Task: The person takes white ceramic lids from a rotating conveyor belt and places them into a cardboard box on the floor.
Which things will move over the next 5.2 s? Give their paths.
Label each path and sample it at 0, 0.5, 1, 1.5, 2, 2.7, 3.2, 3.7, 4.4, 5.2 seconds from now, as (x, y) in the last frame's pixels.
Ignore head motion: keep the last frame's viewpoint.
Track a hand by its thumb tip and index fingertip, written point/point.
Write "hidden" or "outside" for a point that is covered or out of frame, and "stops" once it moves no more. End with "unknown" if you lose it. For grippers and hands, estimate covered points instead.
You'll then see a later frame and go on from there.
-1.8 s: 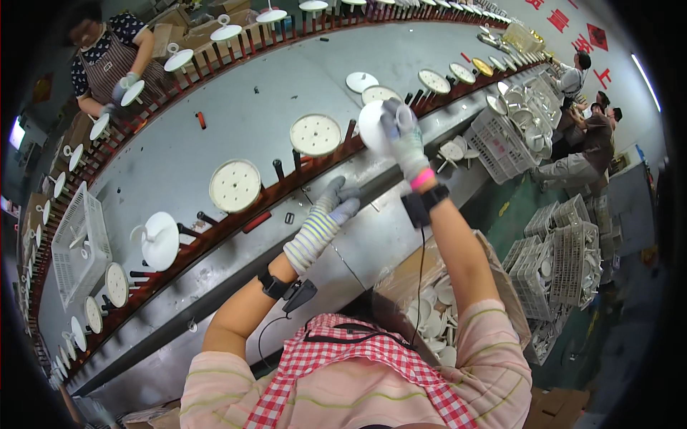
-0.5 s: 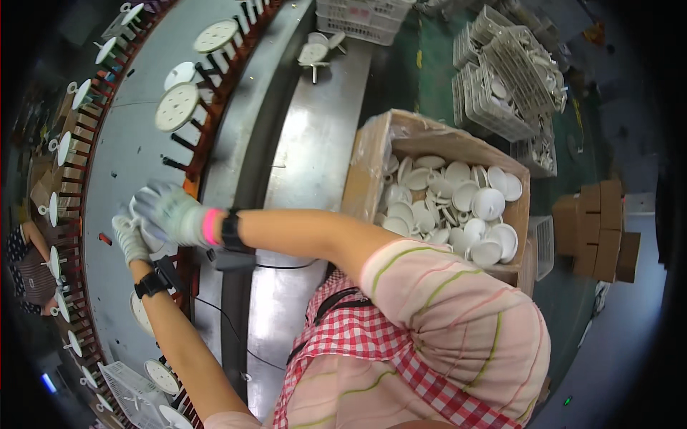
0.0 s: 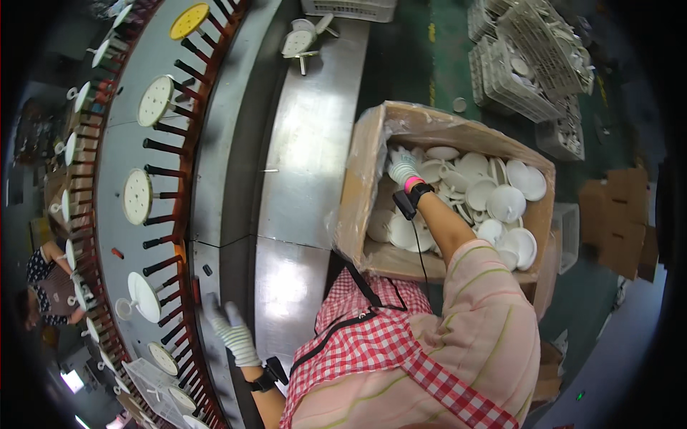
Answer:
white lid with ring handle: hidden hidden (116, 182) (89, 237) (124, 228) (143, 245) (169, 400) stops
white lid with ring handle: hidden hidden hidden hidden hidden hidden hidden (346, 202) (162, 115) (180, 174)
left hand: (228, 300)/(210, 290) (281, 298)/(269, 288) (265, 245)/(255, 227) (147, 136)/(147, 128) (143, 164)/(148, 165) (146, 253)/(132, 253) (200, 279)/(177, 277) (320, 223)/(317, 187) (208, 227)/(212, 198) (163, 155)/(154, 153)
right hand: (391, 155)/(392, 145) (424, 154)/(422, 144) (233, 77)/(216, 65) (184, 115)/(171, 111) (158, 131)/(172, 127) (376, 163)/(369, 156) (416, 173)/(417, 166) (393, 184)/(390, 165) (185, 75)/(191, 54) (153, 144)/(170, 131)

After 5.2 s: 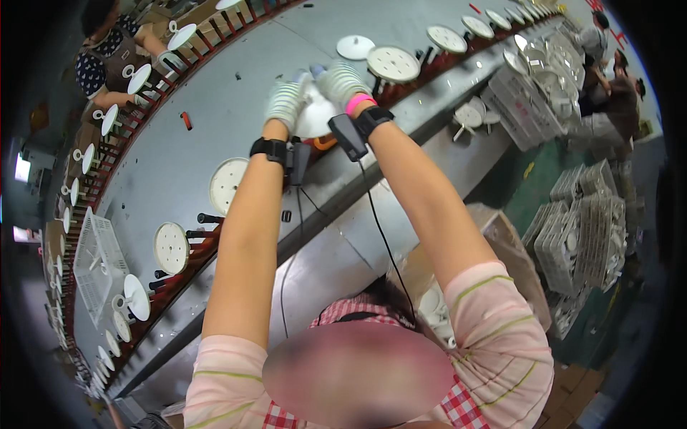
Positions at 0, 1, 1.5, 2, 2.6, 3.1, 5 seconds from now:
white lid with ring handle: (313, 113) (187, 208) stops
white lid with ring handle: hidden hidden (419, 264) (414, 104) (319, 85) (288, 120) (132, 270)
left hand: (315, 87)/(300, 76) (349, 250)/(350, 245) (411, 253)/(423, 240) (347, 200)/(340, 170) (307, 53)/(308, 68) (282, 87)/(271, 89) (362, 226)/(353, 190)
right hand: (313, 70)/(327, 75) (430, 277)/(436, 275) (437, 287)/(446, 263) (408, 90)/(412, 77) (325, 75)/(330, 60) (298, 81)/(304, 83) (426, 79)/(425, 75)

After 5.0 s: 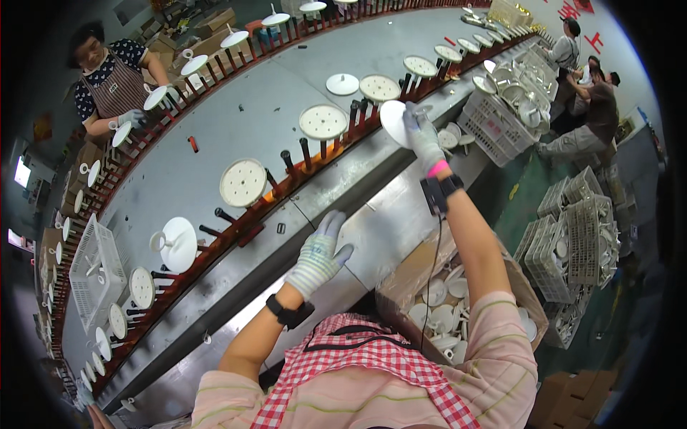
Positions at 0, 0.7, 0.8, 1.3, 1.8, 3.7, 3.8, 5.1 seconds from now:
white lid with ring handle: (398, 123) (318, 111) (320, 116) (287, 146) (228, 158) (104, 350) stops
white lid with ring handle: hidden hidden hidden hidden hidden (320, 117) (309, 121) (262, 161)
left hand: (350, 245)/(341, 212) (307, 91)/(308, 95) (312, 93)/(314, 100) (288, 120)/(285, 122) (232, 144)/(225, 132) (305, 225)/(309, 210) (309, 200)/(308, 185) (235, 167)/(222, 152)
right hand: (407, 110)/(407, 107) (321, 112)/(328, 103) (324, 112)/(327, 100) (293, 111)/(297, 114) (381, 238)/(383, 228) (352, 99)/(361, 86) (339, 100)/(349, 86) (395, 243)/(391, 227)

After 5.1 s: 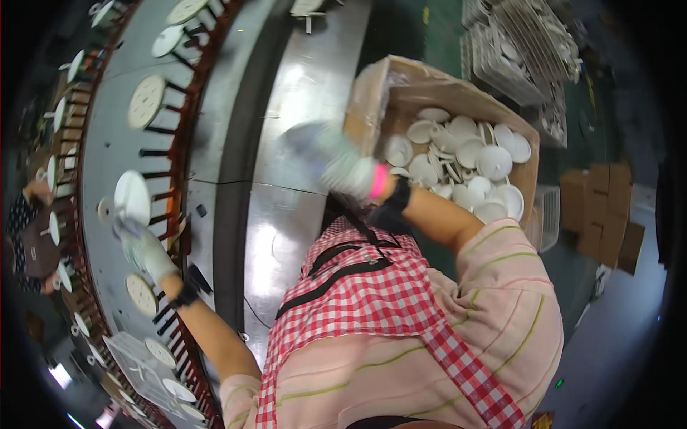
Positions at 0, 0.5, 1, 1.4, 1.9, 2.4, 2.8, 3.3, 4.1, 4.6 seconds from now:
white lid with ring handle: (132, 201) (150, 400) stops
white lid with ring handle: hidden hidden (415, 110) (198, 33) (161, 94) (166, 145) (149, 193) (131, 223) stops
white lid with ring handle: hidden hidden hidden hidden hidden hidden hidden hidden (244, 81) (130, 88)
left hand: (133, 213)/(116, 212) (252, 249)/(239, 236) (275, 252)/(265, 243) (264, 219)/(256, 205) (144, 93)/(141, 91) (161, 108)/(154, 105) (138, 181)/(136, 185) (261, 228)/(245, 212) (271, 249)/(261, 236) (243, 253)/(240, 239)
right hand: (307, 156)/(293, 143) (366, 192)/(365, 182) (431, 115)/(427, 101) (203, 4)/outside (160, 64)/(154, 58) (167, 87)/(167, 84) (163, 184)/(161, 178) (413, 181)/(413, 178) (309, 24)/(304, 4) (171, 28)/(167, 19)

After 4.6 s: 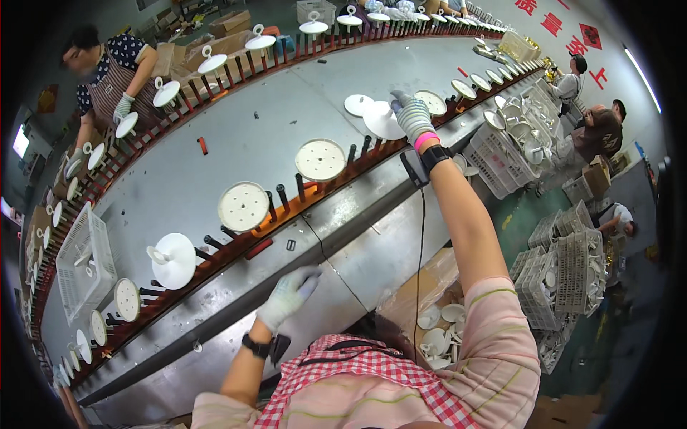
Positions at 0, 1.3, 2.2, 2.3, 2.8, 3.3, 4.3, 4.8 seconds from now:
white lid with ring handle: (384, 119) (268, 145) (100, 361) stops
white lid with ring handle: hidden hidden hidden hidden hidden hidden (477, 284) (457, 301)
plastic-lined cardboard box of lids: (445, 320) (445, 320) (445, 335) (447, 336) (455, 340) (454, 338) (453, 314) (462, 301)
left hand: (316, 277)/(319, 267) (279, 142)/(263, 136) (436, 249)/(438, 243) (424, 258)/(426, 251) (406, 342)/(394, 338) (477, 265)/(479, 263) (411, 350)/(414, 341) (389, 319)/(381, 291)
right hand: (394, 102)/(395, 93) (341, 229)/(341, 214) (449, 383)/(457, 384) (455, 385)/(464, 385) (498, 363)/(504, 358) (517, 334)/(525, 323) (481, 266)/(487, 254) (457, 288)/(463, 269)

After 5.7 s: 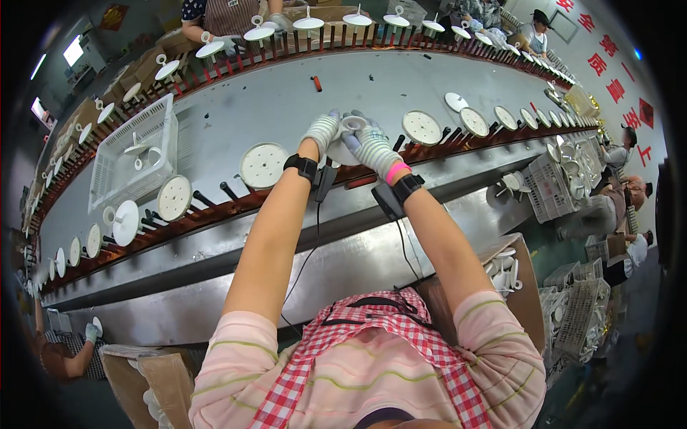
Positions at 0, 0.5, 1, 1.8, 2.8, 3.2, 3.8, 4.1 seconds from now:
white lid with ring handle: (347, 144) (273, 158) (219, 154) (124, 198) stops
white lid with ring handle: hidden hidden hidden (497, 130) (441, 122) (463, 107) stops
white lid with ring handle: hidden hidden hidden hidden hidden hidden (480, 211) (471, 177)
left hand: (335, 110)/(330, 120) (270, 142)/(276, 134) (223, 153)/(211, 146) (381, 136)/(373, 116) (344, 110)/(341, 103) (312, 158)/(294, 144) (471, 208)/(463, 202) (471, 172)/(465, 173)
right hand: (346, 130)/(352, 114) (286, 128)/(297, 126) (485, 264)/(486, 261) (457, 123)/(457, 120) (370, 126)/(371, 126) (494, 235)/(496, 234) (499, 213)/(501, 196) (474, 178)/(475, 160)

